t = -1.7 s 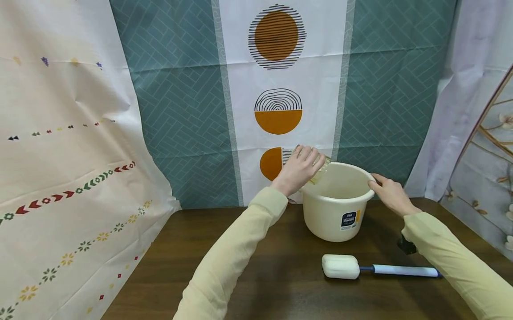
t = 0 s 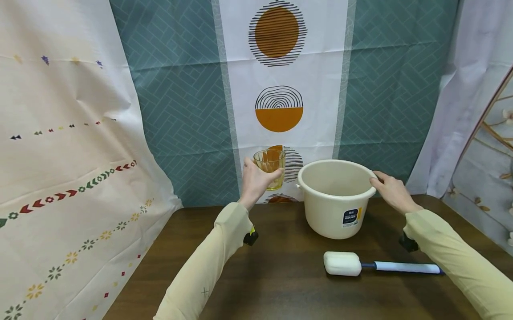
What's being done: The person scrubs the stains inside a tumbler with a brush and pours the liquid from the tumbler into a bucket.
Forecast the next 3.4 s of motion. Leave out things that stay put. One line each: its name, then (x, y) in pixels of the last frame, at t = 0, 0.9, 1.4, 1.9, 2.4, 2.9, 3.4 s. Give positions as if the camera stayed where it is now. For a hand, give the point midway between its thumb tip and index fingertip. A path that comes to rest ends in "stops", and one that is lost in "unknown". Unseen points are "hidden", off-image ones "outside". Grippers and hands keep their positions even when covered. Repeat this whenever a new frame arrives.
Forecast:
amber glass tumbler: (270, 169) (277, 199) (283, 221) (288, 241) (290, 249) (290, 251) hidden
left hand: (268, 166) (273, 198) (280, 223) (284, 241) (287, 249) (287, 249) unknown

